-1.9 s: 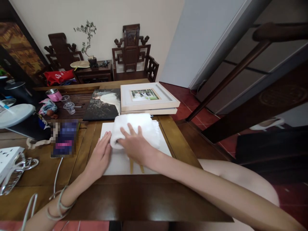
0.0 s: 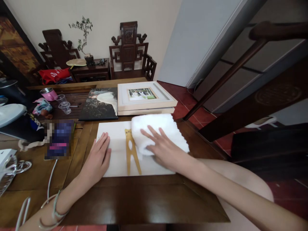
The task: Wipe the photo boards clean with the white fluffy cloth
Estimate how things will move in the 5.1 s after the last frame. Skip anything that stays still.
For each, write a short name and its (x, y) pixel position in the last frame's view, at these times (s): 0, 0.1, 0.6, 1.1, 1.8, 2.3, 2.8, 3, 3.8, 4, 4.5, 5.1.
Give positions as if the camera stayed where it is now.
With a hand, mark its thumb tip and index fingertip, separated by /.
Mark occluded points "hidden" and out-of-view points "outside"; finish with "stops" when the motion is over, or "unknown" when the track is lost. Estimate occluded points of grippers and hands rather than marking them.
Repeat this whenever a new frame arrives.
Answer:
white fluffy cloth: (157, 133) (154, 126) (164, 149) (156, 131) (153, 124) (174, 171) (145, 141) (152, 169) (146, 168) (136, 136) (141, 164) (122, 157)
right hand: (158, 151)/(147, 151) (155, 141)/(144, 140) (170, 173)/(157, 176) (159, 150)/(146, 149) (157, 140)/(141, 136) (174, 198)/(164, 205) (133, 163)/(127, 160) (132, 194)/(138, 197) (127, 193)/(130, 194) (128, 156)/(121, 155) (125, 192)/(128, 193) (102, 180)/(103, 173)

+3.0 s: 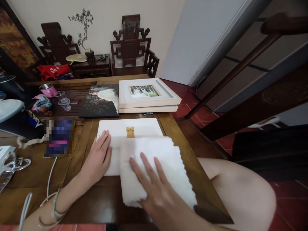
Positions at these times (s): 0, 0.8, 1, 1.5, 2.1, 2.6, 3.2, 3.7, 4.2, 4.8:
white fluffy cloth: (154, 168) (148, 167) (138, 135) (142, 163) (123, 155) (127, 125) (146, 124) (168, 148) (165, 138) (143, 131)
right hand: (134, 193)/(140, 197) (128, 193)/(131, 193) (130, 155)/(122, 154) (126, 191)/(129, 192) (103, 179)/(103, 171) (122, 139)/(112, 137) (143, 126)/(130, 126) (183, 169)/(160, 172) (175, 160)/(155, 159) (143, 148)/(125, 142)

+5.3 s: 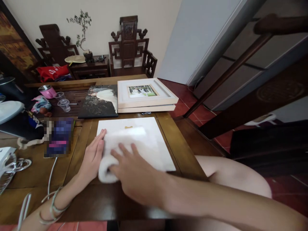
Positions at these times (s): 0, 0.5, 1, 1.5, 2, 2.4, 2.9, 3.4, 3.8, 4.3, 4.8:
white fluffy cloth: (126, 151) (124, 161) (110, 122) (143, 121) (157, 143) (170, 162) (161, 143) (153, 130) (148, 162) (145, 158) (135, 128)
right hand: (119, 177)/(110, 171) (123, 181)/(110, 179) (111, 122)/(104, 126) (138, 121)/(126, 123) unknown

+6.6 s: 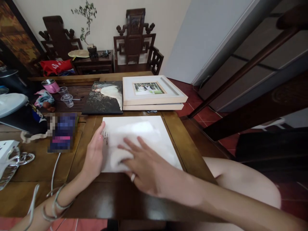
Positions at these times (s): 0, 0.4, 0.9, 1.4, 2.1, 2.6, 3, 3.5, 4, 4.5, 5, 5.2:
white fluffy cloth: (133, 145) (119, 122) (160, 124) (166, 130) (175, 140) (175, 157) (162, 126) (176, 157) (165, 130) (169, 141) (158, 175) (149, 142)
left hand: (101, 135)/(105, 123) (116, 142)/(120, 135) (117, 147)/(117, 133) stops
right hand: (126, 173)/(118, 169) (103, 121)/(107, 128) (156, 129)/(149, 128) (160, 145)/(157, 149) (168, 153)/(161, 159) (177, 185)/(173, 192) (156, 142)/(152, 142) (176, 188)/(175, 196) (153, 145)/(153, 146) (156, 156)/(152, 157) (142, 213)/(141, 210) (136, 163)/(129, 159)

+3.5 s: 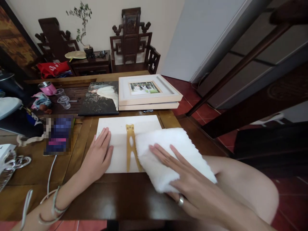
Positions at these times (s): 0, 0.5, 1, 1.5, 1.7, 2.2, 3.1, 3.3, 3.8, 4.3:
white fluffy cloth: (171, 157) (161, 130) (164, 141) (154, 174) (145, 142) (143, 164) (140, 155) (135, 128) (133, 162) (116, 121)
right hand: (170, 187)/(170, 196) (148, 145)/(148, 146) (151, 156)/(148, 157) (137, 213)/(136, 210) (131, 164)/(125, 160) (125, 198)/(125, 193) (125, 187)/(121, 180) (118, 145)/(115, 138) (119, 196)/(117, 188) (98, 123)/(101, 129)

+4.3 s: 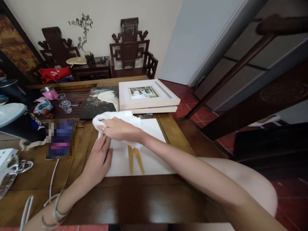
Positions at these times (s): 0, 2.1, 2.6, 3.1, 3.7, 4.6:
white fluffy cloth: (118, 124) (245, 147) (220, 127) (164, 164) stops
white photo board with wedding couple portrait: (135, 146) (175, 133) (128, 159) (105, 172) (101, 163) (88, 125)
dark photo board with bride in white dress: (102, 101) (102, 101) (102, 101) (102, 101) (101, 104) (87, 97)
left hand: (112, 149)/(114, 134) (113, 203)/(113, 175) unknown
right hand: (100, 126)/(103, 132) (206, 132)/(207, 131) (209, 134)/(215, 125) (169, 206)/(178, 205) (103, 123)/(101, 114) (95, 100)/(98, 97)

